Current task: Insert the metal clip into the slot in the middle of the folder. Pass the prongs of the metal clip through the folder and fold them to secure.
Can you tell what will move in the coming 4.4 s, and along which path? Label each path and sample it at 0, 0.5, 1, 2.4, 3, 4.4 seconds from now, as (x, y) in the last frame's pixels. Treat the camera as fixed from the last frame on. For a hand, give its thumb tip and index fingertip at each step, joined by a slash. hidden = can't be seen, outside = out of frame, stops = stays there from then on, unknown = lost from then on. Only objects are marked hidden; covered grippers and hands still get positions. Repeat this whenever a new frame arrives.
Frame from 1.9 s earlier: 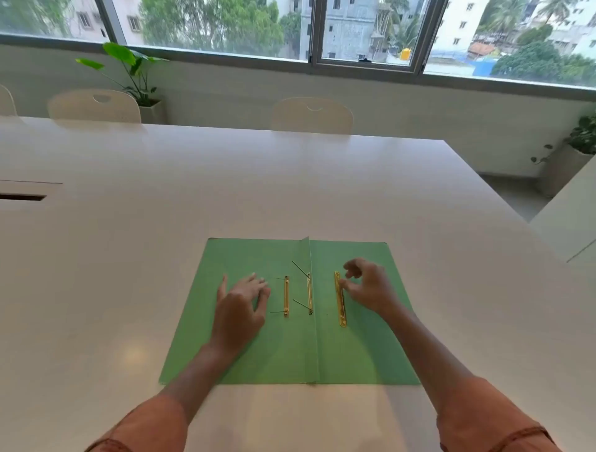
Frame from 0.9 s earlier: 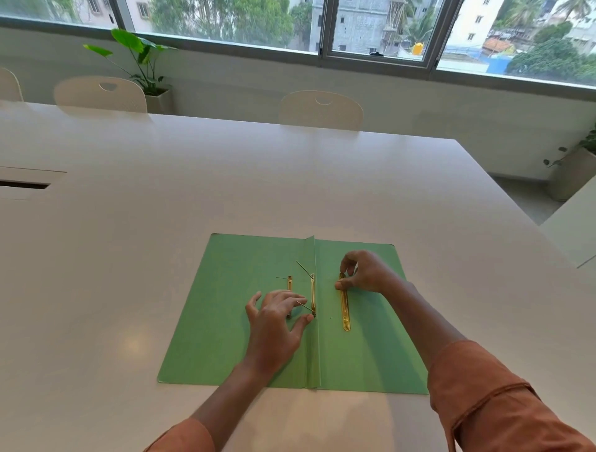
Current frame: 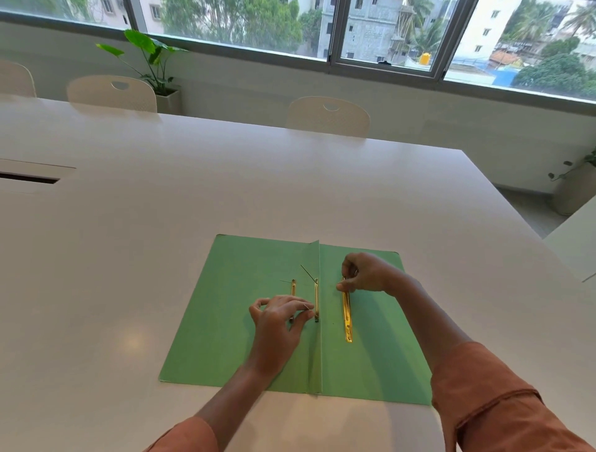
gold metal clip bar: (346, 312) (317, 297) (314, 294) (313, 295) (313, 296) (317, 304)
left hand: (312, 314)/(312, 307) (313, 316)/(317, 310) (316, 316)/(321, 309) (311, 278)/(314, 272) (311, 277)/(316, 275) (320, 323)/(318, 287)
right hand: (341, 290)/(347, 279) (314, 273)/(317, 263) (306, 276)/(310, 258) (306, 279)/(320, 254) (304, 280)/(320, 258) (316, 297)/(327, 287)

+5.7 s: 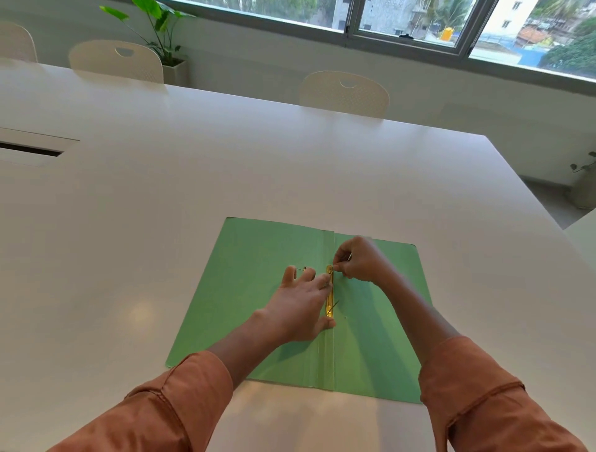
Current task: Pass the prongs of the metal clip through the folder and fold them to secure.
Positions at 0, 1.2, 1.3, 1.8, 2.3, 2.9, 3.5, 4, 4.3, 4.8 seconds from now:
left hand: (335, 319)/(328, 282) (335, 319)/(328, 282) (336, 319)/(328, 282) (336, 320)/(328, 285) (322, 301)/(330, 287) (333, 301)/(327, 294) (331, 296)/(321, 297) (333, 302)/(322, 296) stops
right hand: (339, 270)/(339, 268) (336, 264)/(333, 263) (334, 266)/(335, 262) (333, 272)/(342, 268) (342, 263)/(336, 256) (345, 322)/(339, 321) (331, 326)/(328, 338) (338, 327)/(329, 324) (337, 329)/(329, 335) (331, 331)/(323, 337)

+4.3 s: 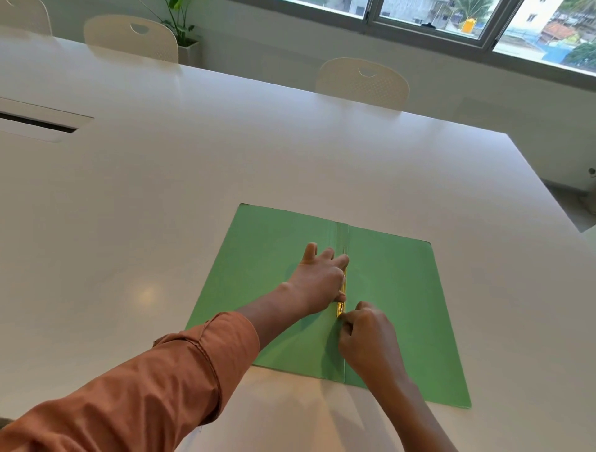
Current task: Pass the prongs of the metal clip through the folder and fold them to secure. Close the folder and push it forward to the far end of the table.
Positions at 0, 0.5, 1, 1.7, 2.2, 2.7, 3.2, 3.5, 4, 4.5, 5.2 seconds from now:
green paper folder: (330, 300) (330, 300) (330, 300) (330, 300) (328, 298) (333, 295) (385, 298) (422, 311) (401, 315) (387, 282) (262, 187)
left hand: (345, 296)/(334, 288) (346, 293)/(334, 287) (345, 297)/(333, 288) (270, 231)/(252, 217) (253, 212)/(238, 209) (261, 172)/(271, 191) (389, 262)/(373, 246) (392, 307)/(357, 268) (371, 303)/(355, 286) (348, 283)/(344, 260) (226, 190)/(214, 172)
right hand: (350, 322)/(341, 327) (344, 323)/(336, 329) (345, 333)/(341, 325) (349, 335)/(353, 318) (354, 333)/(356, 321) (367, 327)/(362, 321) (483, 293)/(432, 288) (506, 296)/(467, 296) (436, 355)/(467, 330) (424, 324)/(450, 301) (293, 217)/(293, 201)

